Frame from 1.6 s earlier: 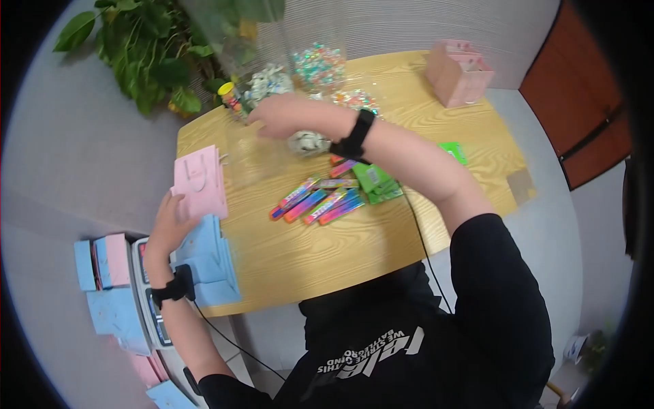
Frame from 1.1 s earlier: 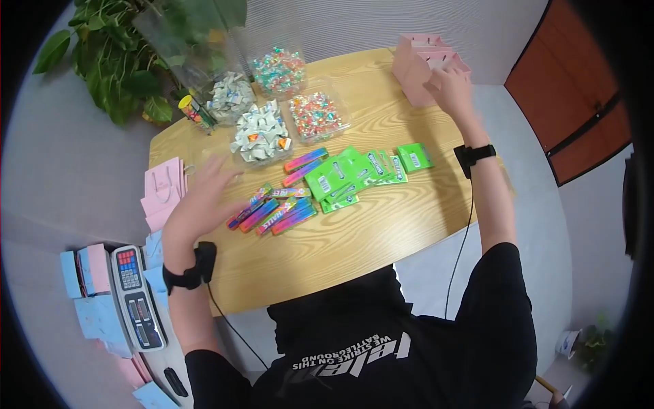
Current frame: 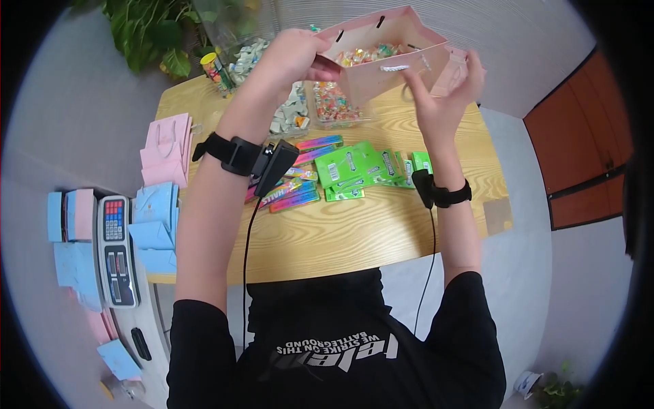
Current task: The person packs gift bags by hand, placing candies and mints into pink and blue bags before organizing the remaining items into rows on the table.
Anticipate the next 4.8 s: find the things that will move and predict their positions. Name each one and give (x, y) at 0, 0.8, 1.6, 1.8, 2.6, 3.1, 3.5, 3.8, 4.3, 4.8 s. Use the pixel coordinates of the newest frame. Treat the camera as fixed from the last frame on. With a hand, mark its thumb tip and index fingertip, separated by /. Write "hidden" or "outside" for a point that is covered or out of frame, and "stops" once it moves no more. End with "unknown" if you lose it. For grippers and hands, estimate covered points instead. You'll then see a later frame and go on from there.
pink paper gift bag: (386, 59) (389, 58) (383, 66) (378, 65) (398, 63) (339, 52) (227, 79) (187, 115) (179, 118) (142, 132)
left hand: (332, 42)/(337, 52) (314, 119)/(307, 112) (335, 118)/(319, 90) (335, 119)/(319, 90) (333, 117)/(324, 88) (209, 138)/(202, 122) (221, 151)/(208, 117) (219, 154)/(205, 119) (222, 152)/(215, 124) (223, 155)/(217, 125)
right hand: (402, 72)/(453, 48) (428, 66)/(410, 59) (413, 62)/(412, 54) (410, 60)/(412, 50) (433, 68)/(417, 65) (399, 50)/(377, 48) (294, 54)/(283, 57) (237, 75)/(252, 63) (209, 79)/(235, 51) (166, 74)/(179, 45)

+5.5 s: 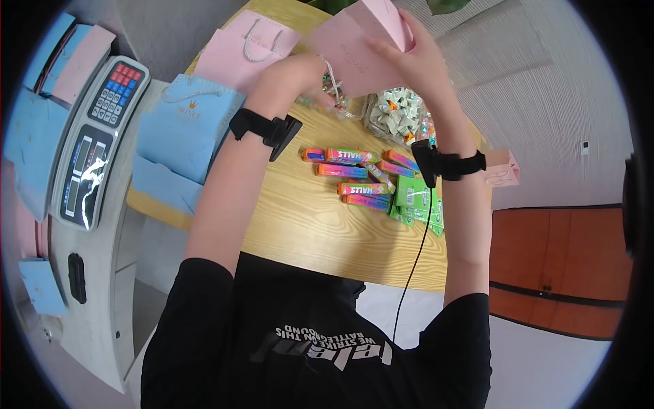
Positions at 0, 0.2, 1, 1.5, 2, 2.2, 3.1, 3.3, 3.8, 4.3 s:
pink paper gift bag: (360, 49) (375, 39) (453, 67) (433, 112) (376, 6) outside outside (290, 6) (298, 9) (282, 5)
pink paper gift bag: (501, 168) (501, 168) (501, 168) (501, 168) (501, 168) (501, 168) (501, 168) (501, 168) (495, 167) (518, 173)
left hand: (328, 109)/(316, 86) (325, 107)/(316, 79) (420, 68)/(415, 49) (404, 89)/(422, 74) (218, 73)/(243, 33) (210, 75)/(233, 35) (282, 5)/outside (270, 20)/outside (292, 4)/outside (479, 124)/(479, 106)
right hand: (375, 38)/(401, 8) (391, 36)/(419, 13) (484, 107)/(487, 82) (444, 140)/(443, 121) (394, 24)/(387, 20) (344, 8)/(341, 5) outside (430, 59)/(435, 27) (499, 172)/(507, 165) (512, 187)/(510, 183)

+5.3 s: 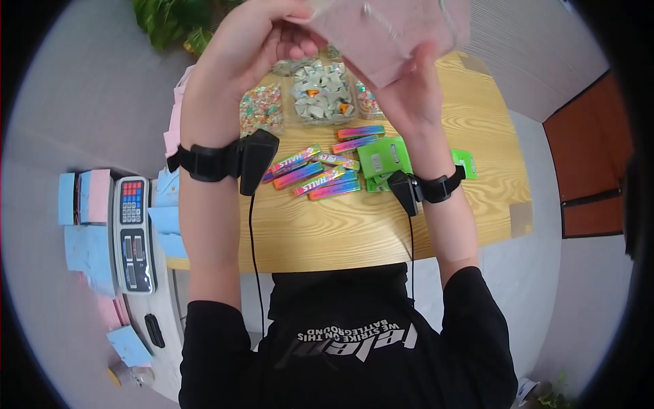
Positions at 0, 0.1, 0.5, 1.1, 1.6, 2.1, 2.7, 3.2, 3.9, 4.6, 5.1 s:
pink paper gift bag: (388, 36) (350, 38) (301, 65) (278, 62) (271, 56) (291, 52) (332, 33) (451, 55) (401, 48) (395, 43) (426, 52)
left hand: (298, 11)/(319, 18) (271, 27)/(294, 28) (255, 127)/(238, 92) (255, 127)/(245, 93) (254, 121)/(244, 90) (258, 120)/(248, 89) (278, 101)/(255, 79) (285, 107)/(268, 81) (288, 117)/(275, 89) (290, 115)/(280, 88) (382, 123)/(365, 92)
right hand: (432, 40)/(385, 18) (402, 34)/(364, 19) (307, 63)/(331, 43) (282, 61)/(318, 31) (278, 53)/(312, 19) (305, 48)/(322, 32) (366, 32)/(354, 35) (476, 64)/(470, 59) (420, 45)/(431, 17) (418, 42)/(430, 13) (450, 51)/(464, 35)

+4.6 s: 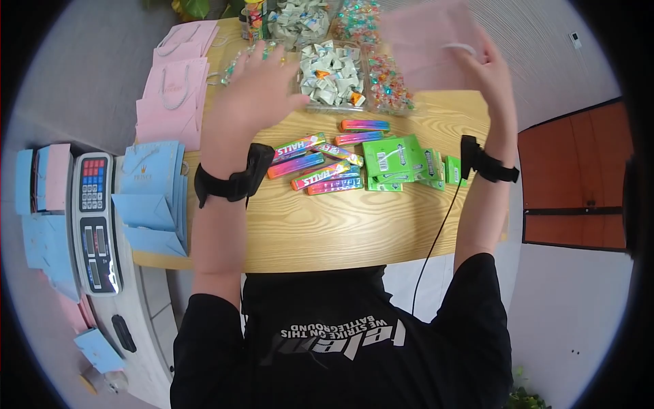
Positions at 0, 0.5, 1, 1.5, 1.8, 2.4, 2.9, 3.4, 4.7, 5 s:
pink paper gift bag: (431, 46) (455, 62) (478, 73) (475, 63) (482, 53) (430, 35) (429, 72) (401, 86) (187, 33) (193, 38)
left hand: (302, 96)/(292, 63) (395, 122)/(380, 85) (414, 98)/(403, 71) (418, 84)/(413, 61) (449, 80)/(435, 26) (365, 56)/(376, 37) (365, 82)/(389, 74) (333, 82)/(356, 78) (163, 65)/(162, 54) (167, 66)/(167, 57)
right hand: (454, 52)/(469, 27) (480, 69)/(492, 56) (499, 74)/(510, 60) (497, 72)/(505, 61) (497, 63)/(490, 51) (445, 85)/(459, 32) (422, 96)/(431, 76) (412, 112)/(414, 95) (200, 33)/(218, 18) (206, 44)/(211, 40)

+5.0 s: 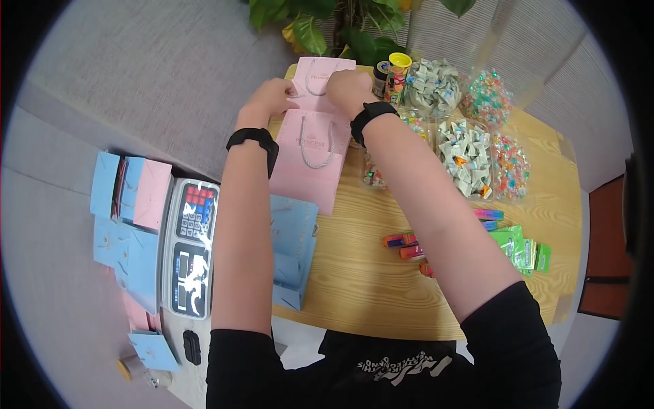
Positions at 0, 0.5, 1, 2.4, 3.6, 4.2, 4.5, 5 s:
pink paper gift bag: (322, 83) (324, 78) (328, 79) (341, 74) stops
green gum pack: (543, 258) (543, 258) (543, 258) (543, 258) (533, 257) (543, 267) (546, 270) (555, 261)
left hand: (291, 107)/(291, 96) (296, 97)/(284, 84) (320, 100)/(318, 64) (335, 91)/(320, 67) (441, 275)/(461, 231) (511, 281)/(539, 255) (513, 270)/(533, 250) (507, 271)/(529, 250)
right hand: (336, 92)/(338, 87) (339, 89)/(342, 86) (471, 172)/(459, 152) (541, 243)/(548, 219) (525, 253)/(531, 232) (527, 285)/(544, 248) (535, 283)/(546, 256) (547, 270)/(553, 255)

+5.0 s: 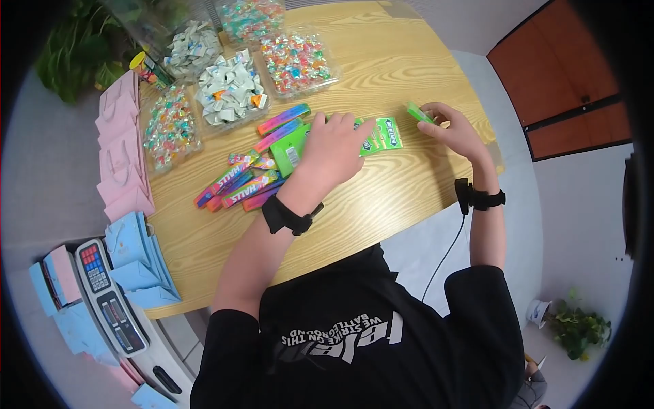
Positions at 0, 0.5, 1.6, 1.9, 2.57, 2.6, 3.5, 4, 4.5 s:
green gum pack: (420, 115) (402, 128) (424, 94) (420, 91) (420, 91) (420, 91) (421, 77) (413, 67) (377, 30)
green gum pack: (388, 133) (388, 133) (388, 133) (389, 135) (391, 105) (394, 104) (420, 88) (409, 71) (378, 35)
left hand: (357, 159)/(370, 122) (353, 161)/(364, 119) (354, 161)/(366, 121) (355, 162)/(365, 122) (355, 161)/(367, 124) (355, 161)/(367, 124) (358, 169)/(371, 122) (355, 189)/(363, 148) (345, 178)/(346, 144)
right hand: (420, 130)/(423, 112) (409, 148)/(402, 116) (437, 108)/(438, 93) (398, 139)/(391, 110) (401, 120)/(395, 105) (404, 116)/(398, 102) (417, 96)/(426, 82) (413, 84)/(422, 72) (377, 42)/(390, 36)

